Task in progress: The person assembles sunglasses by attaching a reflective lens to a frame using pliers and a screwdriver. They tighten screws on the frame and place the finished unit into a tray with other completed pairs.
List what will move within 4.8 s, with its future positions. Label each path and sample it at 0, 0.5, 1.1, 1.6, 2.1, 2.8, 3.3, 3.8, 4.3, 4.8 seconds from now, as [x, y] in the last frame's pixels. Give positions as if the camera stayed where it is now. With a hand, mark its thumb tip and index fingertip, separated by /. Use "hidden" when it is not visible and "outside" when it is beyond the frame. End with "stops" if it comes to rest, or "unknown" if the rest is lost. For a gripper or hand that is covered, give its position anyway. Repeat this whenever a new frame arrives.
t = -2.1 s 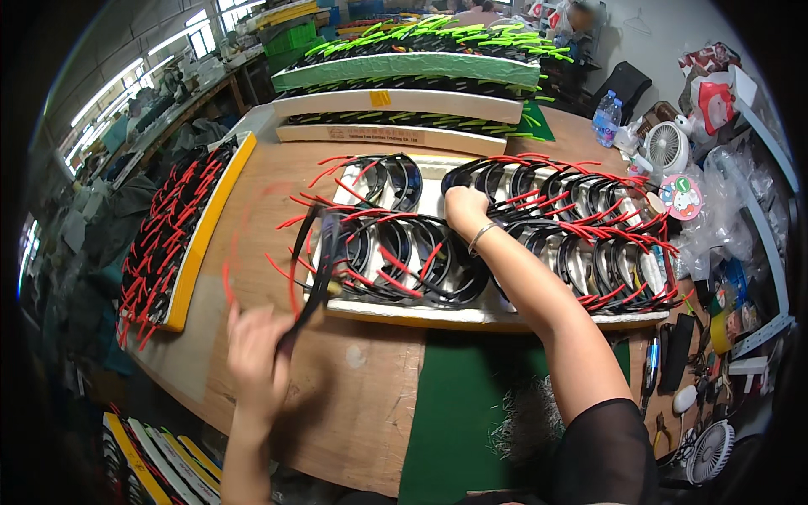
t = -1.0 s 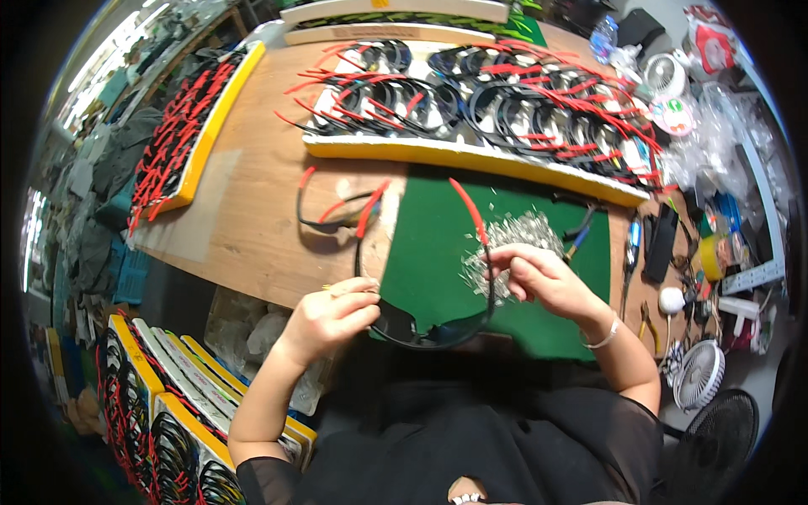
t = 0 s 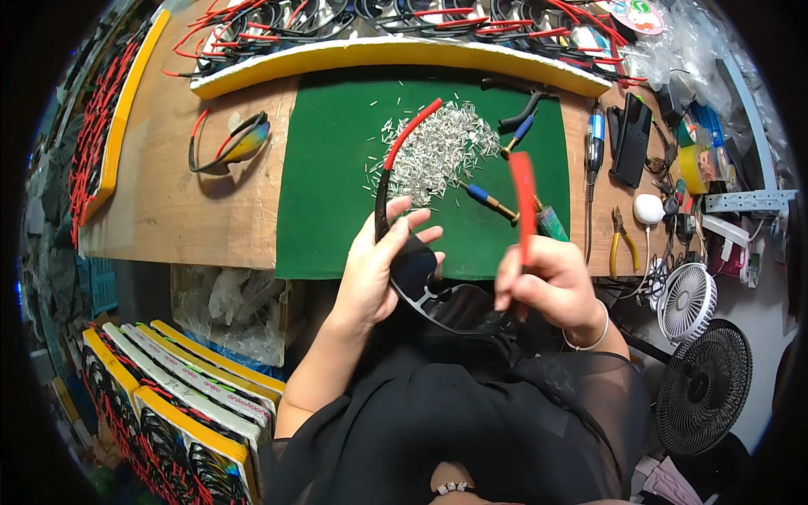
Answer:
black sunglasses with mirrored lens and red temple tips: [436, 300] [444, 225] [427, 237] [428, 243] [426, 244] [416, 260] [424, 294] [414, 301] [403, 299] [409, 292]
small blue and brass screwdriver: [487, 201] [487, 201] [489, 195] [490, 295] [490, 291] [483, 288] [480, 281] [477, 283] stops
left hand: [397, 216]/[407, 201] [455, 283]/[469, 294] [452, 277]/[467, 289] [449, 276]/[465, 296] [451, 276]/[465, 297] [446, 273]/[464, 293] [442, 284]/[459, 295] [441, 290]/[456, 302] [444, 285]/[460, 298] [449, 287]/[464, 299]
right hand: [507, 283]/[498, 283] [456, 328]/[451, 322] [482, 202]/[491, 192] [492, 301]/[490, 289] [492, 299]/[491, 287] [481, 297]/[492, 291] [481, 290]/[493, 283] [481, 280]/[489, 298] [480, 294]/[488, 289] [482, 298]/[496, 293]

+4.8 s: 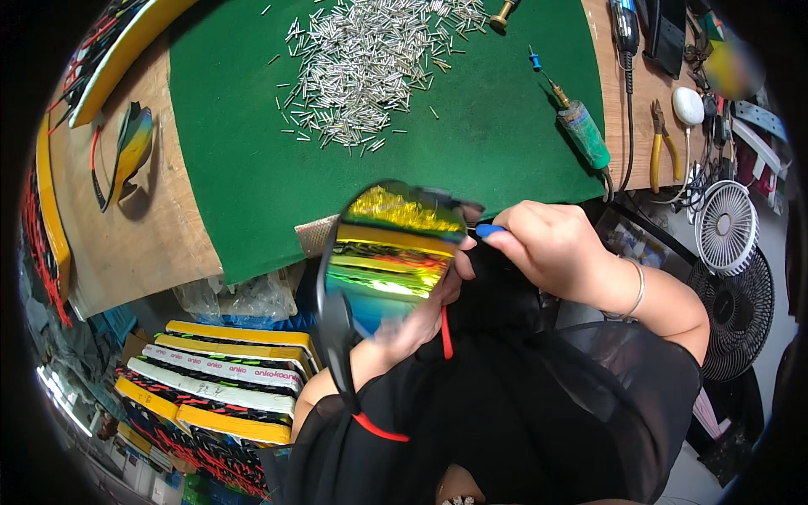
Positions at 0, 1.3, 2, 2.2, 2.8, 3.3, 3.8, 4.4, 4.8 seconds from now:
black sunglasses with mirrored lens and red temple tips: [391, 250] [392, 238] [408, 227] [433, 229] [459, 226] [447, 220] [471, 229] [467, 227] [453, 224]
small blue and brass screwdriver: [490, 231] [499, 236] [504, 238] [507, 239] [516, 244] [524, 247] [526, 248] stops
left hand: [444, 233]/[468, 244] [432, 211]/[455, 226] [429, 208]/[454, 218] [434, 215]/[451, 222] [437, 218]/[450, 233] [439, 232]/[446, 224] [457, 238]/[467, 223] [453, 240]/[463, 224] [431, 237]/[442, 225]

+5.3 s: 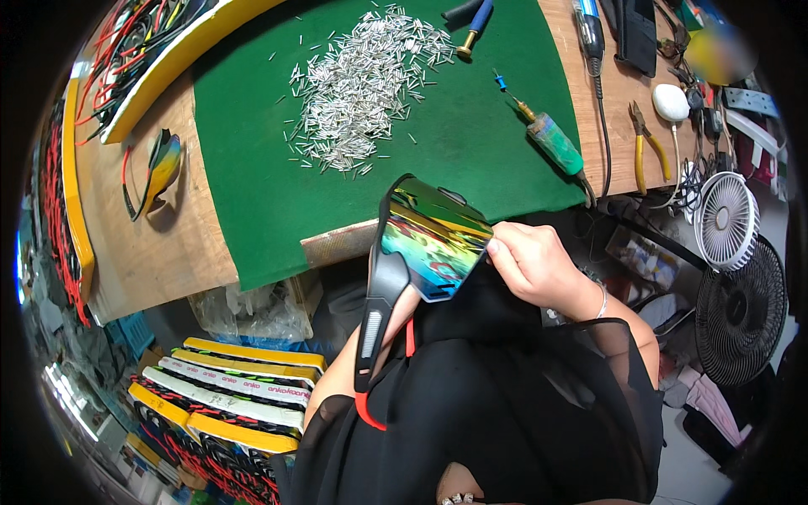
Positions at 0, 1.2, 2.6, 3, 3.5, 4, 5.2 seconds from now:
black sunglasses with mirrored lens and red temple tips: [429, 237] [429, 234] [422, 271] [368, 247] [430, 234] [463, 185] [409, 239]
small blue and brass screwdriver: hidden [491, 248] [494, 241] [506, 156] [512, 47] stops
left hand: [424, 231]/[440, 242] [420, 230]/[437, 236] [425, 245]/[445, 243] [425, 243]/[445, 255] [425, 233]/[440, 249] [442, 261]/[455, 244] [424, 243]/[444, 258]
right hand: [483, 255]/[493, 243] [477, 265]/[487, 231] [474, 261]/[469, 253] [506, 172]/[507, 158] [479, 237]/[456, 168] [463, 196]/[456, 194] [443, 241]/[431, 219]

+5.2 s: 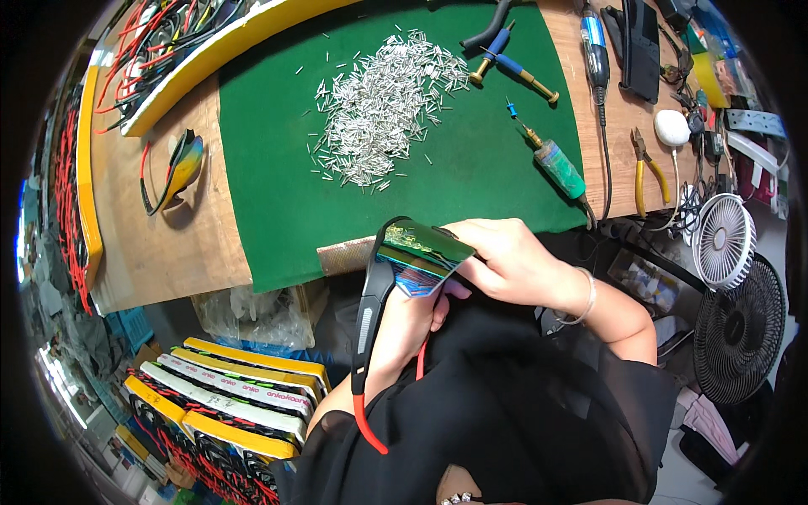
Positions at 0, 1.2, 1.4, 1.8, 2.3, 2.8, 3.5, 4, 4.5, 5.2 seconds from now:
black sunglasses with mirrored lens and red temple tips: [420, 252] [350, 229] [352, 227] [348, 225] [343, 210] [360, 193] [354, 187] [357, 185] [362, 186] [320, 180]
green electric screwdriver: [558, 168] [484, 179] [483, 178] [476, 175] [474, 168] [460, 258] [456, 252] [450, 248] [473, 230] [501, 207]
left hand: [433, 257]/[452, 272] [381, 237]/[407, 251] [381, 237]/[408, 251] [384, 235]/[407, 247] [384, 235]/[416, 243] [388, 232]/[415, 250] [388, 228]/[414, 248] [386, 226]/[411, 248] [384, 228]/[411, 247] [366, 223]/[387, 227]
right hand: [452, 256]/[442, 235] [473, 200]/[450, 165] [472, 198]/[451, 162] [467, 190]/[441, 154] [464, 184]/[436, 151] [466, 263]/[433, 246] [458, 258]/[429, 238] [452, 258]/[424, 234] [441, 259]/[417, 232] [521, 210]/[497, 174]

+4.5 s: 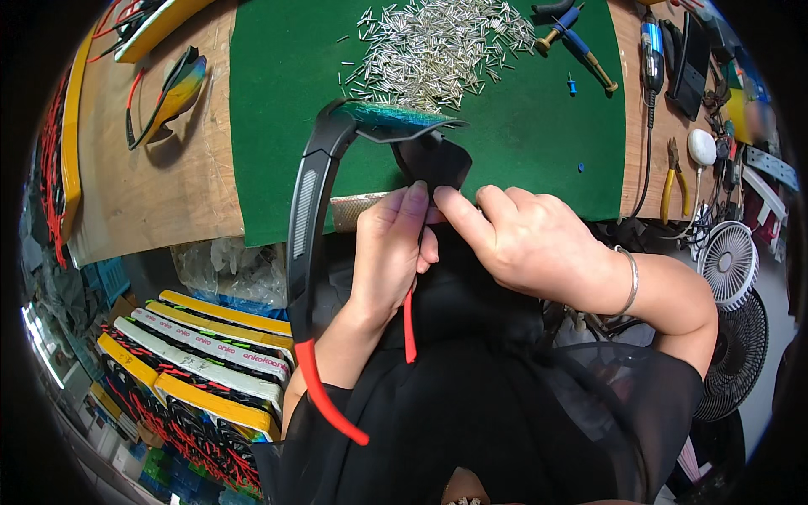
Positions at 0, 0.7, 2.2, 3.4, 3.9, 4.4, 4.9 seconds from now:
black sunglasses with mirrored lens and red temple tips: [394, 131] [346, 116] [415, 175] [424, 186] [429, 184] [419, 207] [416, 214]
small blue and brass screwdriver: [587, 57] [587, 57] [587, 57] [524, 223] [523, 221] [509, 215] [509, 216]
green electric screwdriver: [519, 202] [549, 182] [612, 157] stops
left hand: [414, 184]/[441, 209] [396, 174]/[417, 182] [473, 219]/[491, 235] [470, 219]/[491, 236] [469, 217]/[490, 236] [468, 218]/[486, 244] [474, 216]/[484, 249]
right hand: [478, 229]/[457, 193] [564, 191]/[553, 147] [556, 211]/[554, 182] [521, 232]/[518, 220] [524, 230]/[519, 214] [513, 227]/[530, 224] [520, 228]/[522, 213]

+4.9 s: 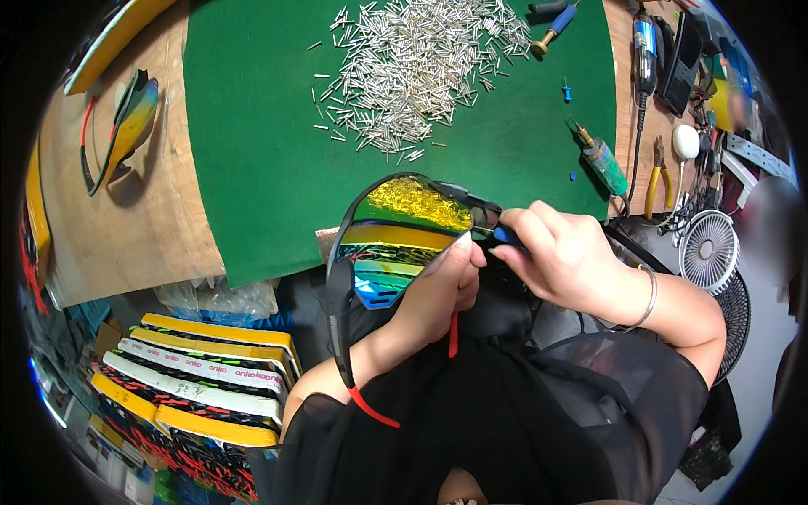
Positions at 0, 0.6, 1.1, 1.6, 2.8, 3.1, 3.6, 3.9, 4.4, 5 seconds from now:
black sunglasses with mirrored lens and red temple tips: [404, 234] [430, 266] [424, 274] [403, 249] [395, 212] [405, 192] [436, 114] [391, 218] [428, 295] [434, 295]
small blue and brass screwdriver: [504, 236] [502, 235] [500, 234] [499, 232] [499, 235] [562, 253] [522, 160] [532, 169] [550, 186] [559, 163]
left hand: [465, 232]/[476, 265] [462, 238]/[470, 274] [462, 239]/[469, 276] [469, 233]/[469, 275] [461, 231]/[466, 264] [463, 239]/[474, 265] [460, 224]/[471, 223] [367, 181]/[366, 151] [414, 252]/[416, 196] [428, 252]/[428, 188]
right hand: [514, 246]/[516, 230] [504, 237]/[519, 268] [511, 255]/[516, 238] [518, 253]/[515, 235] [499, 238]/[520, 250] [549, 259]/[549, 235] [473, 191]/[474, 160] [444, 271]/[439, 255] [502, 192]/[487, 154] [482, 165]/[476, 155]

